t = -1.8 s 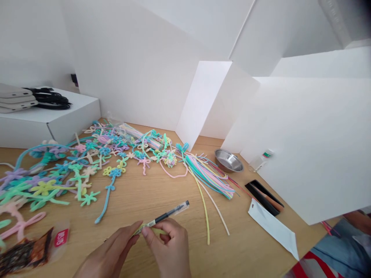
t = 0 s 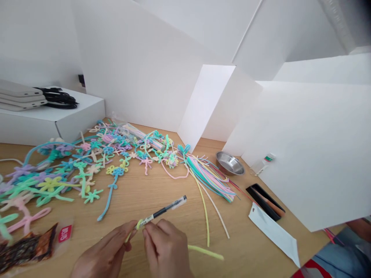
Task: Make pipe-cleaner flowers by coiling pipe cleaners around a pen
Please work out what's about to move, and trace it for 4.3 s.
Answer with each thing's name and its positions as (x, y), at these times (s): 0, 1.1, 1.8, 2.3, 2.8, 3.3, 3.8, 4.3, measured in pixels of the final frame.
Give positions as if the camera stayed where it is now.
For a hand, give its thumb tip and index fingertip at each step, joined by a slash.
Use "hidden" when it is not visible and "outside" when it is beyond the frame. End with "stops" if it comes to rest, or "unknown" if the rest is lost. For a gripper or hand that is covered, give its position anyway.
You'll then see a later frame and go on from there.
black pen with clear cap: (153, 216) (154, 218) (161, 229) (154, 235) (164, 236) (160, 224) (160, 223) (161, 227)
yellow pipe cleaner: (141, 225) (144, 225) (149, 232) (150, 235) (154, 239) (150, 229) (149, 228) (149, 233)
left hand: (124, 239)/(137, 227) (117, 246)/(135, 226) (127, 247)/(142, 233) (110, 254)/(141, 235) (130, 250)/(148, 236) (136, 244)/(143, 230) (134, 244)/(147, 230) (130, 244)/(156, 223)
right hand: (149, 230)/(140, 234) (151, 238)/(143, 241) (158, 230)/(152, 233) (157, 242)/(156, 245) (167, 230)/(159, 232) (160, 228)/(152, 246) (152, 228)/(143, 239) (148, 234)/(139, 248)

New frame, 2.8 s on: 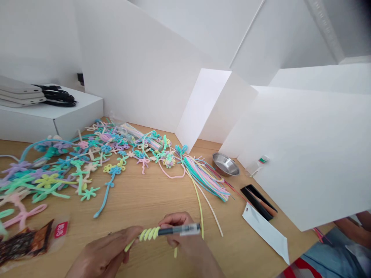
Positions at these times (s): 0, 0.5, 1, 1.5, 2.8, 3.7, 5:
black pen with clear cap: (160, 232) (156, 220) (156, 219) (157, 222) (149, 218) (149, 225) (152, 233)
yellow pipe cleaner: (150, 234) (146, 224) (145, 223) (145, 228) (137, 224) (153, 248) (140, 224)
left hand: (126, 244)/(144, 231) (133, 238)/(140, 225) (131, 238)/(143, 226) (127, 239)/(152, 218) (135, 231)/(139, 223) (138, 232)/(140, 239) (140, 237)/(147, 236)
right hand: (162, 225)/(155, 228) (156, 223)/(148, 241) (148, 223)/(139, 234) (144, 229)/(135, 242) (142, 222)/(136, 233) (166, 225)/(164, 207) (141, 234)/(137, 234)

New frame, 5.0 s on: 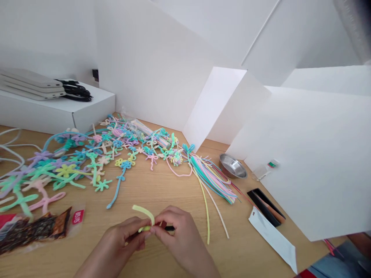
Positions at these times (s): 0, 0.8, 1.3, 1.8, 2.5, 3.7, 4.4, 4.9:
black pen with clear cap: (162, 228) (163, 233) (164, 235) (155, 238) (136, 250) (142, 236) (135, 243) (130, 249)
yellow pipe cleaner: (151, 219) (155, 224) (151, 225) (152, 232) (156, 224) (153, 225) (145, 229) (145, 230)
left hand: (151, 231)/(157, 231) (149, 236)/(155, 235) (150, 238)/(153, 243) (152, 240)/(157, 237) (156, 228)/(155, 223) (153, 226)/(153, 223) unknown
right hand: (152, 229)/(149, 228) (156, 234)/(150, 230) (148, 238)/(145, 232) (151, 227)/(152, 226) (161, 223)/(161, 224) (157, 224)/(159, 224) (151, 227)/(150, 229) (151, 228)/(151, 229)

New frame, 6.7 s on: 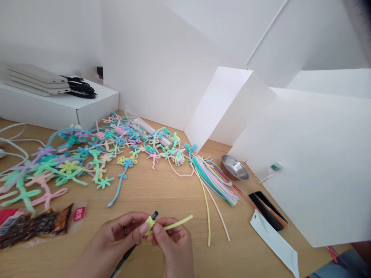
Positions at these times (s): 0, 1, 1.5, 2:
black pen with clear cap: (131, 249) (152, 226) (150, 250) (151, 253)
yellow pipe cleaner: (152, 225) (139, 221) (145, 231) (148, 229)
left hand: (153, 224)/(155, 220) (142, 216)/(139, 211) (149, 225)/(154, 221) (151, 226)/(156, 223)

